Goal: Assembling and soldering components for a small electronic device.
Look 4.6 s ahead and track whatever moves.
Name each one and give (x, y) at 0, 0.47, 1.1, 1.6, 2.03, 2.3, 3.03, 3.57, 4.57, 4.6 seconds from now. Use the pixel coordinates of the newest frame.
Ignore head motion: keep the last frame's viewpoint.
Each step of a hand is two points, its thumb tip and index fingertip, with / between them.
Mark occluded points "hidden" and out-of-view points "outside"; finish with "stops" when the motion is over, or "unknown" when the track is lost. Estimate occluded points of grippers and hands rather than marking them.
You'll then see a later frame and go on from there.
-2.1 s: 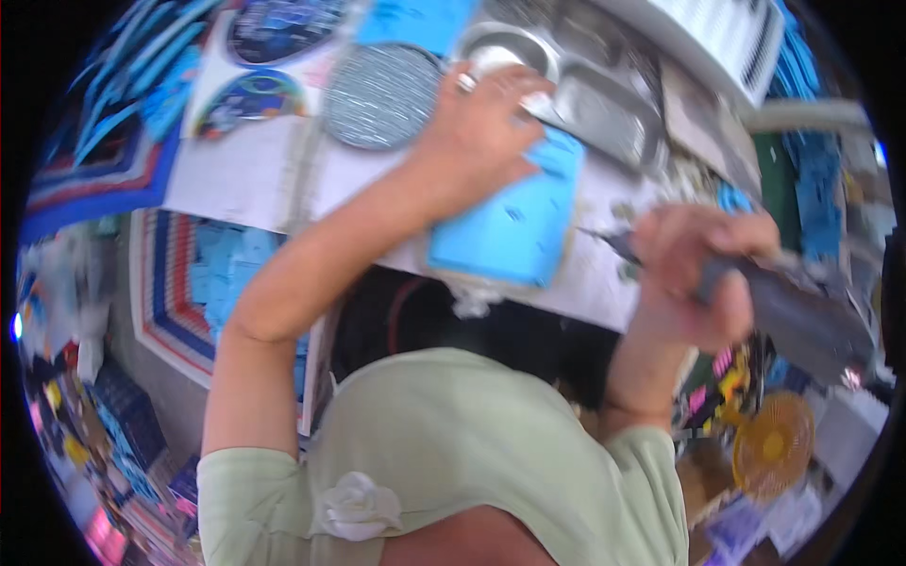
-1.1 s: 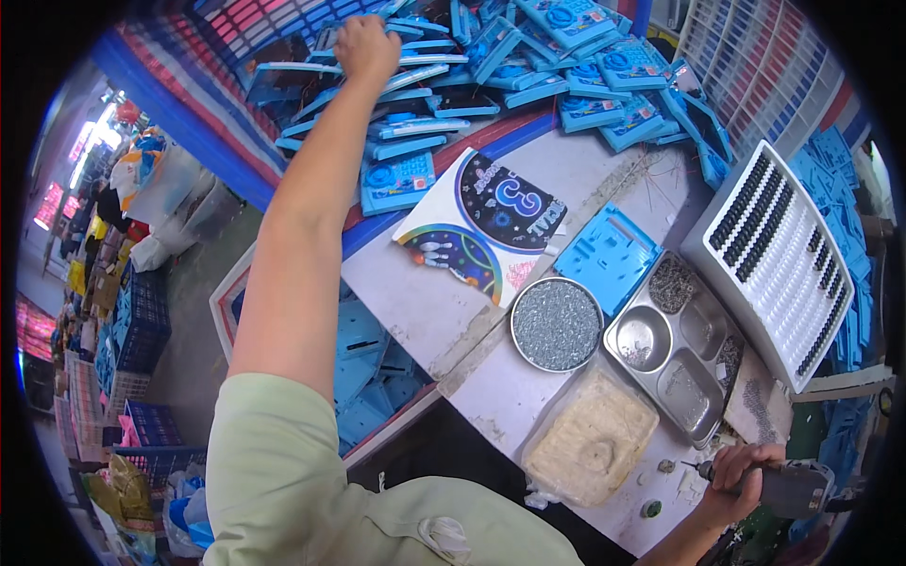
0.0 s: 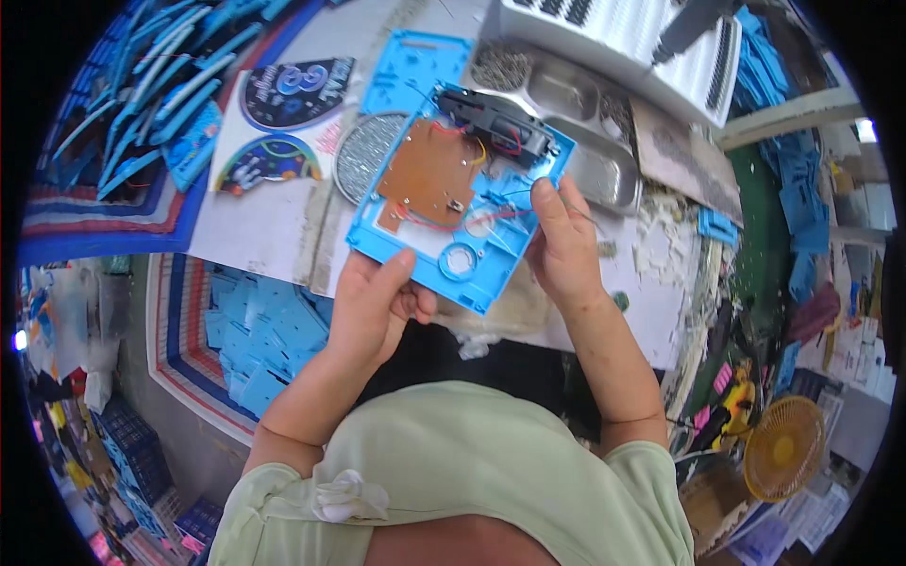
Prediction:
open blue casing with circuit board and wires: (460, 195) (495, 248) (495, 259) (502, 251) stops
left hand: (401, 246)/(411, 229) (452, 334)/(451, 318) (476, 328)/(476, 317) (525, 268)/(529, 247) (523, 279)/(522, 275) (504, 289)/(506, 272) (479, 330)/(487, 322) (487, 340)/(521, 323) (488, 356)/(516, 339) (489, 355)/(516, 338)
right hand: (542, 176)/(516, 146) (535, 236)/(558, 197) (562, 283)/(545, 268) (563, 234)/(537, 245) (536, 289)/(539, 273) (544, 320)/(545, 303) (541, 332)/(546, 326) (547, 338)/(538, 314) (529, 313)/(512, 290) (526, 312)/(511, 292)

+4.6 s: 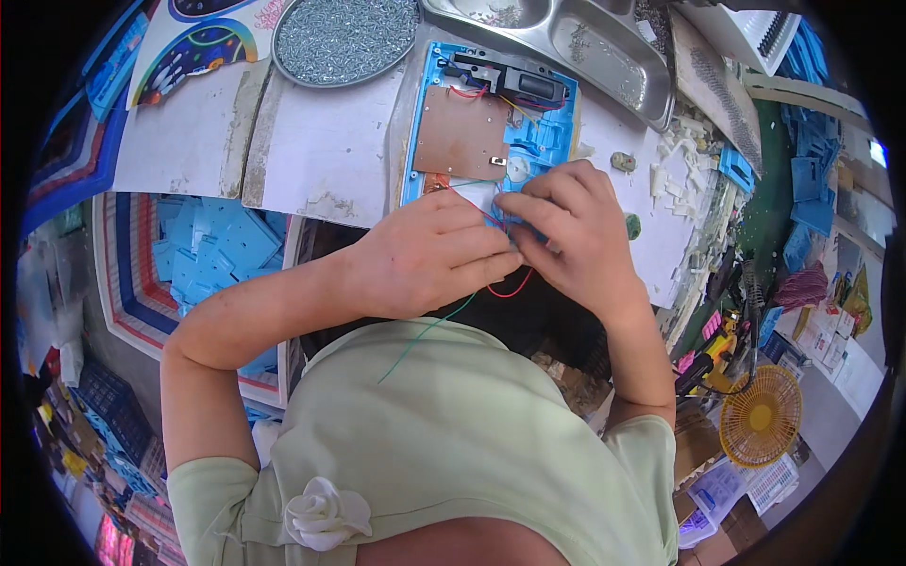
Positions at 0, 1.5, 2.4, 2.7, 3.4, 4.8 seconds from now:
left hand: (474, 279)/(512, 260) (433, 245)/(468, 221) (408, 243)/(414, 223) (407, 254)/(414, 236) (403, 248)/(411, 231) (409, 217)/(425, 188)
right hand: (523, 225)/(508, 199) (671, 314)/(602, 217) (453, 254)/(457, 223) (760, 22)/(760, 17) unknown

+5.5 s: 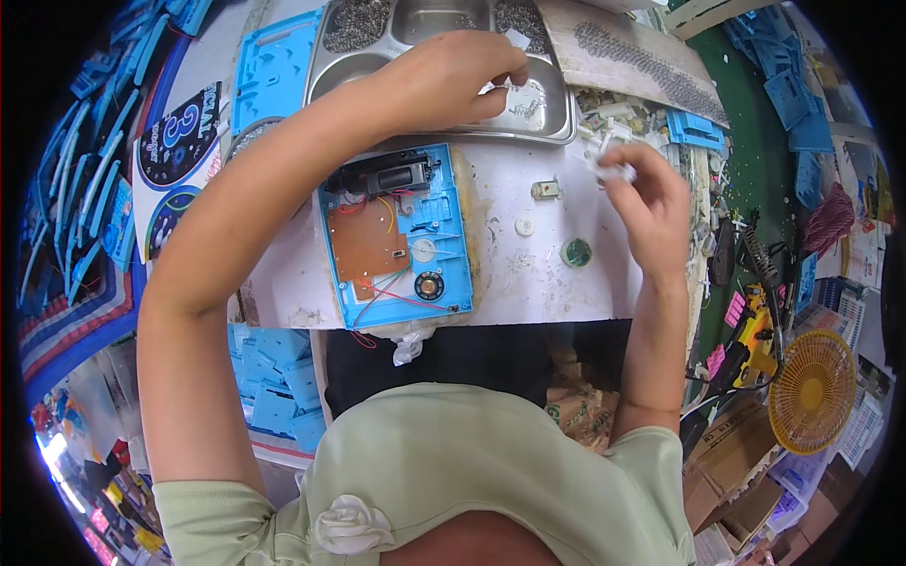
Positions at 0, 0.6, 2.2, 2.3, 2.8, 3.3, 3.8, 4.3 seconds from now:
white plastic latch: (612, 160) (449, 335) (472, 255) (467, 256) (438, 251) stops
left hand: (500, 87)/(513, 78) (398, 322)/(391, 299) (405, 228)/(400, 220) (401, 226)/(395, 217) (404, 220)/(396, 214) (406, 221)/(399, 215) (404, 220)/(398, 214) (415, 272)/(396, 262)
right hand: (602, 176)/(603, 160) (473, 360)/(447, 335) (492, 274)/(473, 248) (485, 275)/(464, 252) (478, 263)/(439, 250) (478, 259)/(448, 237) (480, 256)/(453, 236) (481, 260)/(457, 243)

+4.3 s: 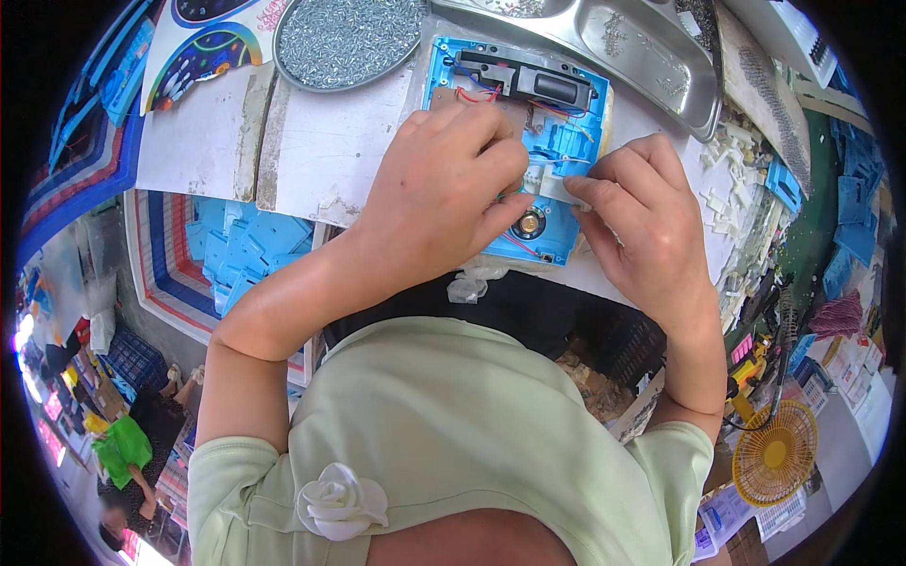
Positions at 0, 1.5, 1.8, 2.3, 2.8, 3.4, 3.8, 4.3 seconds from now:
left hand: (510, 199)/(502, 180) (499, 191)/(504, 170) (533, 181)/(539, 153) (542, 176)/(546, 155) (503, 159)/(504, 149) (524, 178)/(517, 154) (562, 124)/(546, 115) (520, 194)/(506, 146)
right hand: (590, 215)/(584, 189) (573, 224)/(562, 192) (582, 214)/(595, 188) (575, 174)/(586, 174) (560, 202)/(576, 188) (763, 231)/(767, 221) (752, 121)/(757, 109) (831, 155)/(831, 124)

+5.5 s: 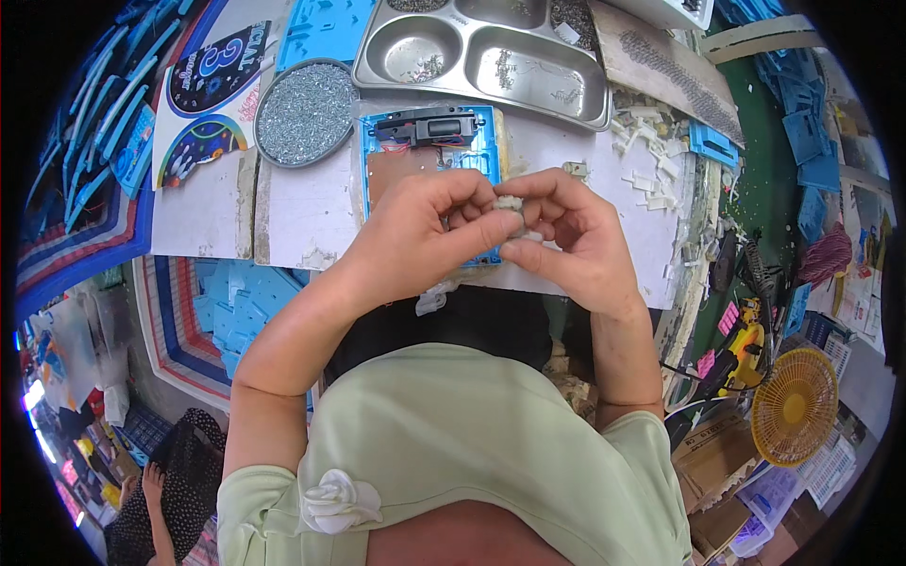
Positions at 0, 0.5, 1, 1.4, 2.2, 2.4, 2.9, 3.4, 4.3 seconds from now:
small silver DC motor: (510, 214) (557, 256) (533, 236) (526, 249) hidden hidden hidden hidden hidden
small silver DC motor: hidden hidden hidden hidden hidden hidden hidden (635, 177) (497, 236)
left hand: (505, 219)/(486, 232) (483, 180)/(474, 166) (518, 246)/(514, 230) (507, 259)/(514, 221) (392, 230)/(396, 216) (365, 209)/(369, 203) (348, 213)/(350, 207) (469, 243)/(480, 220) (475, 260)/(482, 251)
right hand: (510, 253)/(505, 192) (552, 295)/(553, 230) (524, 272)/(523, 209) (522, 287)/(523, 230) (560, 275)/(566, 269) (609, 345)/(611, 315) (715, 215)/(722, 214) (626, 202)/(630, 137) (527, 225)/(525, 222)

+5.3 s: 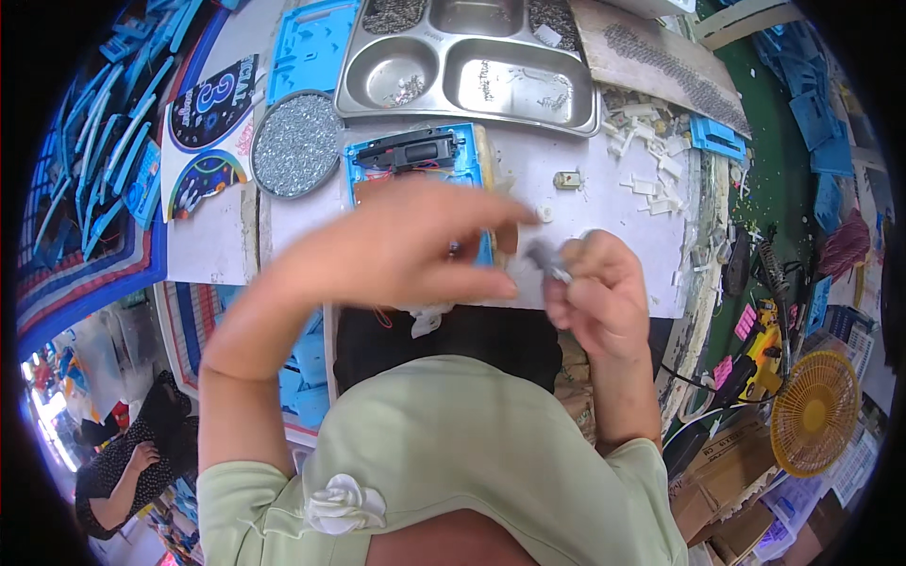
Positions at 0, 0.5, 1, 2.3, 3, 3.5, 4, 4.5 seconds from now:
small silver DC motor: (546, 259) (652, 268) (642, 238) (600, 239) (485, 265) (480, 285) (461, 288) (483, 264)
left hand: (499, 253)/(509, 221) (533, 81)/(537, 74) (558, 65)/(564, 59) (467, 275)/(479, 256) (460, 294)/(454, 250) (441, 290)/(439, 276) (436, 296)/(429, 284) (417, 257)/(399, 229)
right hand: (581, 283)/(586, 277) (666, 292)/(663, 245) (660, 265)/(646, 205) (606, 254)/(596, 220) (495, 286)/(492, 235) (483, 300)/(486, 249) (469, 298)/(458, 286) (502, 268)/(490, 246)

